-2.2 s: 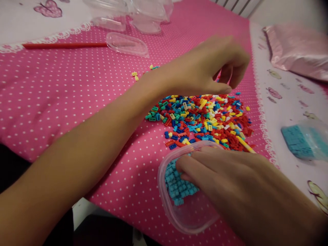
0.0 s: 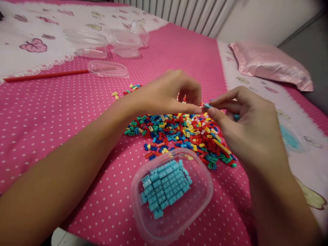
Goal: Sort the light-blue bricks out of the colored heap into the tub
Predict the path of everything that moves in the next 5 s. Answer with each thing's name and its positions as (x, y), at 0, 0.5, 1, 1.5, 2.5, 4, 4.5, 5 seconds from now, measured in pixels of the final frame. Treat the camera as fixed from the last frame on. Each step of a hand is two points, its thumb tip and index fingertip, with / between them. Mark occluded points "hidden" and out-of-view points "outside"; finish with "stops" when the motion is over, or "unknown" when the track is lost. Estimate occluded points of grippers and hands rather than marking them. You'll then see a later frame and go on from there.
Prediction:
small light-blue brick: (207, 106) (194, 112) (188, 124) hidden hidden hidden hidden hidden
small light-blue brick: hidden hidden hidden hidden hidden (237, 95) (150, 178) (180, 165)
left hand: (202, 112)/(195, 109) (190, 114)/(192, 112) (183, 126)/(182, 125) (184, 120)/(182, 119) (180, 122)/(181, 121) (187, 110)/(182, 113) (184, 107)/(180, 109) (186, 109)/(183, 111)
right hand: (207, 111)/(206, 107) (197, 116)/(196, 113) (192, 126)/(189, 125) unknown

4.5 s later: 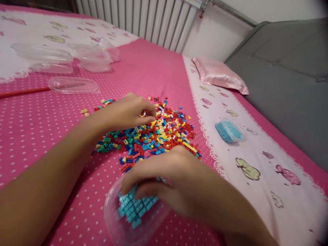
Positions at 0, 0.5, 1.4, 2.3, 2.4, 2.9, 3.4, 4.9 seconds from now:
small light-blue brick: (120, 194) (151, 175) (154, 185) hidden hidden hidden hidden hidden
left hand: (156, 121)/(153, 122) (157, 123)/(156, 124) (155, 122)/(156, 123) (153, 122)/(155, 123) (153, 122)/(155, 123) (155, 122)/(154, 122) (154, 123)/(150, 124) (156, 121)/(157, 112)
right hand: (138, 191)/(128, 204) (153, 169)/(154, 179) (160, 179)/(155, 191) (158, 185)/(152, 191) (157, 186)/(151, 192) (191, 161)/(189, 157) (190, 151)/(185, 154) (182, 118)/(185, 114)

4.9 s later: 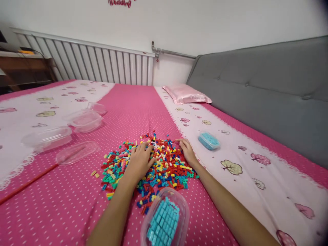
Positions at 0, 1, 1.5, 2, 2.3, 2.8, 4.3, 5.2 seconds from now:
small light-blue brick: hidden hidden hidden hidden (172, 137) (172, 163) hidden hidden
left hand: (156, 157)/(154, 149) (156, 151)/(158, 148) (151, 146)/(152, 145) (145, 149)/(146, 149) (153, 154)/(155, 154) (172, 167)/(172, 163) (142, 155)/(138, 145) (136, 157)/(137, 151)
right hand: (174, 145)/(175, 140) (167, 143)/(168, 138) (164, 143)/(165, 137) (162, 140)/(165, 135) (169, 137)/(171, 133) (172, 163)/(172, 161) (183, 156)/(188, 149) (171, 166)/(171, 154)

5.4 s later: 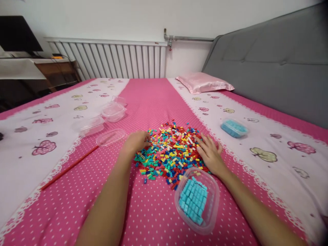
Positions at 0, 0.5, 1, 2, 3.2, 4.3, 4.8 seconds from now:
small light-blue brick: hidden hidden hidden hidden (181, 148) (188, 159) (189, 175)
left hand: (150, 144)/(147, 140) (153, 140)/(151, 136) (152, 134)/(150, 133) (190, 149)/(187, 151) (182, 151)/(178, 150) (187, 163)/(185, 161) (186, 177)/(183, 176)
right hand: (198, 146)/(194, 136) (205, 141)/(200, 131) (201, 141)/(197, 131) (190, 153)/(185, 147) (197, 177)/(194, 181) (193, 170)/(188, 165) (193, 172)/(190, 177)

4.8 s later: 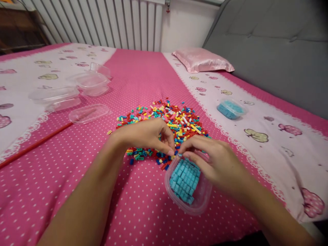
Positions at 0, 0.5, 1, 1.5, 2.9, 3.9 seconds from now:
clear plastic tub of light-blue bricks: (189, 182) (189, 182) (189, 183) (176, 180) (186, 191) (186, 191)
small light-blue brick: (180, 155) (180, 182) (184, 164) (172, 165) hidden hidden
left hand: (176, 157)/(172, 156) (179, 169)/(170, 169) (178, 167)/(169, 166) (173, 158)/(165, 158) (166, 161)/(166, 150) (180, 156)/(177, 149)
right hand: (185, 152)/(181, 157) (182, 175)/(182, 186) (184, 166)/(182, 167) (173, 166)/(173, 170) (173, 196)/(180, 202) (179, 153)/(180, 149)

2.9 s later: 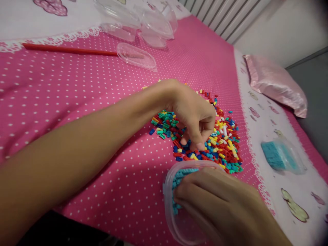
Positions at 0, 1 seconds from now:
left hand: (196, 155)/(201, 143) (234, 165)/(230, 153)
right hand: (185, 198)/(182, 206) (226, 158)/(234, 156)

